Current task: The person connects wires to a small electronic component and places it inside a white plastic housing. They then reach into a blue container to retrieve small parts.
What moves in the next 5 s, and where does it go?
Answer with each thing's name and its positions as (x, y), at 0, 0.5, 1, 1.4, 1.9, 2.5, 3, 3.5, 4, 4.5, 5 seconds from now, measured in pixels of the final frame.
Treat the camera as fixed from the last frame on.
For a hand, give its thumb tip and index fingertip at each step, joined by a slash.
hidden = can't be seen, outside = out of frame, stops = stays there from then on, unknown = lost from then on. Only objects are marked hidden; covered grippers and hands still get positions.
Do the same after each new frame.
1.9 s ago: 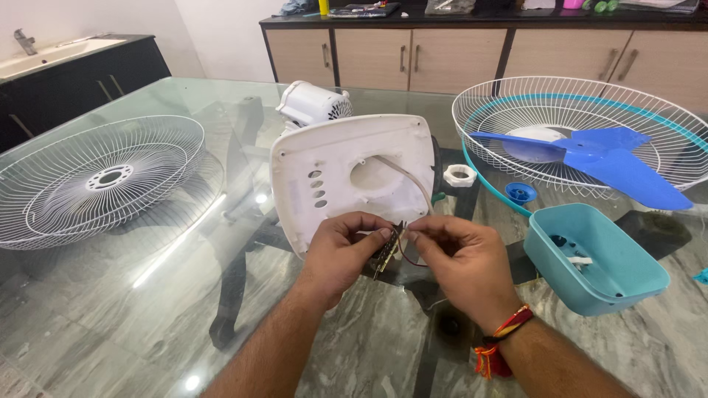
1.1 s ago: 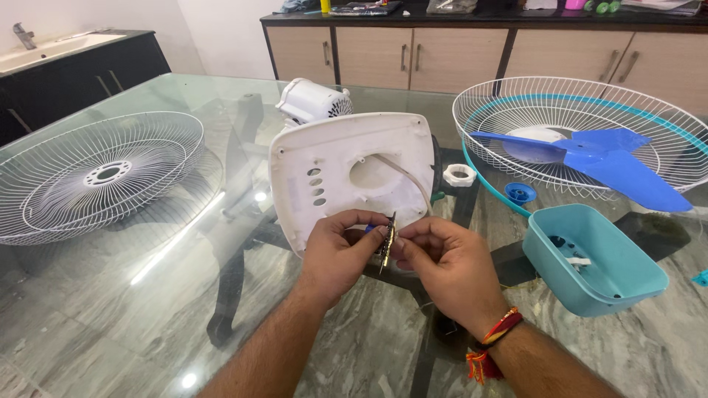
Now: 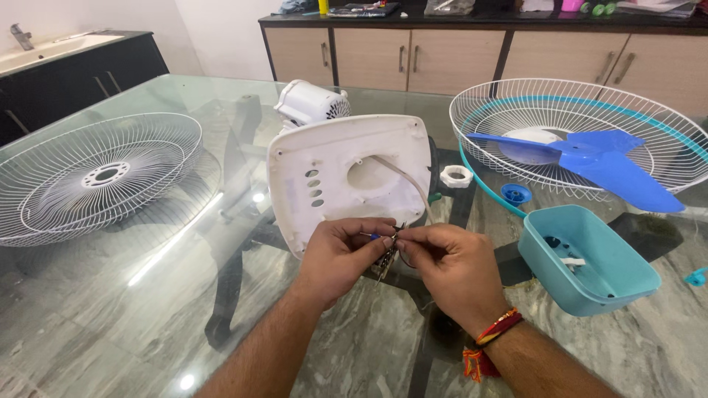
push-button switch with blue buttons: (385, 255) (386, 256) (386, 248) (386, 249) (386, 251) (384, 254) (382, 254) (384, 253) (371, 245) (382, 268) (384, 270)
left hand: (385, 242)/(394, 230) (387, 244)/(394, 234) (381, 236)/(389, 226) (381, 238)/(389, 228) (380, 241)/(388, 232) (383, 242)/(390, 233) (383, 242)/(390, 233) (381, 241)/(389, 232) (385, 241)/(381, 220) (386, 241)/(389, 232) (389, 227)/(383, 240)
right hand: (403, 245)/(399, 236) (406, 246)/(401, 236) (407, 241)/(405, 233) (407, 244)/(400, 231) (403, 245)/(411, 218) (401, 248)/(408, 222) (402, 246)/(408, 215) (402, 246)/(407, 213) (407, 240)/(412, 219) (403, 247)/(408, 224) (405, 249)/(402, 240)

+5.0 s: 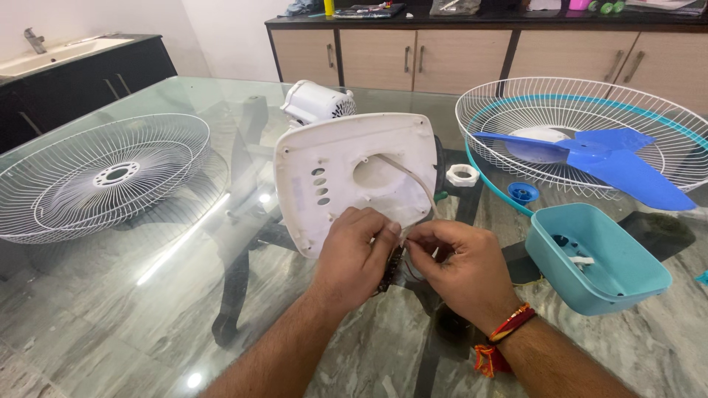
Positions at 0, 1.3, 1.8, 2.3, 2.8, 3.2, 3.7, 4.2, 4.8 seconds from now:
push-button switch with blue buttons: (389, 269) (393, 267) (385, 253) (381, 238) (378, 234) (380, 238) stops
left hand: (394, 226)/(389, 239) (397, 230)/(392, 238) (402, 284)/(387, 224) (390, 250)/(381, 212) (388, 242)/(376, 214) (388, 246)/(386, 225) stops
right hand: (410, 248)/(408, 239) (409, 248)/(404, 236) (417, 240)/(417, 234) (408, 249)/(410, 248) (407, 261)/(404, 253) (410, 252)/(407, 245) stops

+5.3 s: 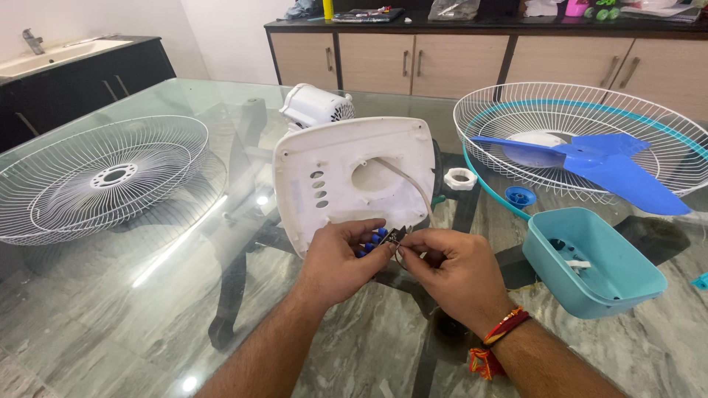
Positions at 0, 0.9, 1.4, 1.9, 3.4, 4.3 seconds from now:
left hand: (388, 248)/(382, 226) (390, 246)/(398, 237) (393, 245)/(401, 237) (400, 258)/(393, 254) (402, 263)/(394, 245) (400, 264)/(392, 245)

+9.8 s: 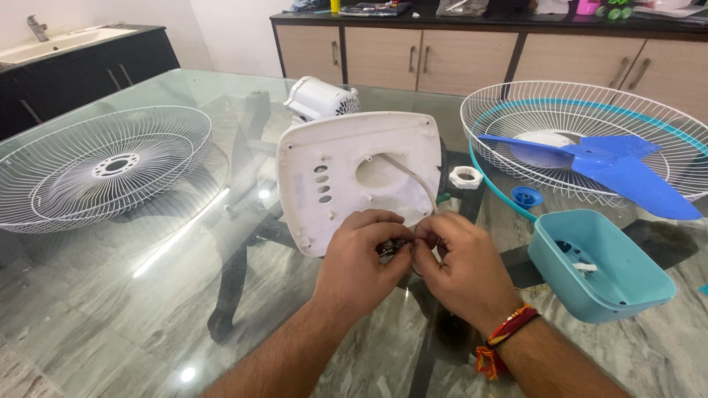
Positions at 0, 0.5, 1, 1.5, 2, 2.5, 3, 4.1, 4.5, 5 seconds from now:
push-button switch with blue buttons: (389, 248) (382, 243) (386, 249) (376, 238) (379, 238) (383, 234) (389, 244) (385, 253) stops
left hand: (406, 250)/(407, 238) (400, 247)/(400, 233) (407, 254)/(407, 240) (392, 240)/(391, 229) (391, 247)/(388, 235) (393, 242)/(386, 220) (397, 258)/(391, 231) (404, 251)/(409, 248) (414, 248)/(412, 248) (414, 250)/(416, 247)
right hand: (417, 245)/(419, 238) (416, 242)/(419, 231) (421, 247)/(423, 243) (416, 248)/(418, 221) (434, 265)/(429, 257) (431, 317)/(414, 308) (427, 259)/(421, 251) stops

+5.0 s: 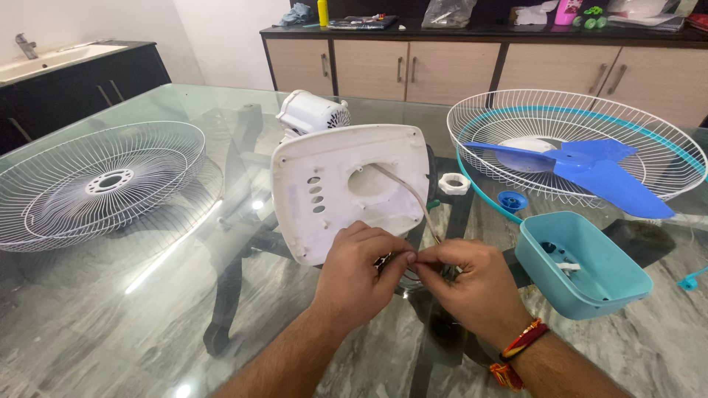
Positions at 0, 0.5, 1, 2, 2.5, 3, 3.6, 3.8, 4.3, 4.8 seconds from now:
left hand: (405, 257)/(407, 254) (406, 247)/(394, 269) (398, 255)/(404, 244) (400, 261)/(405, 256) (398, 264)/(401, 255) (399, 259)/(403, 256) (395, 254)/(401, 252) (396, 256)/(399, 248) (398, 255)/(401, 248) (404, 243)/(397, 265)

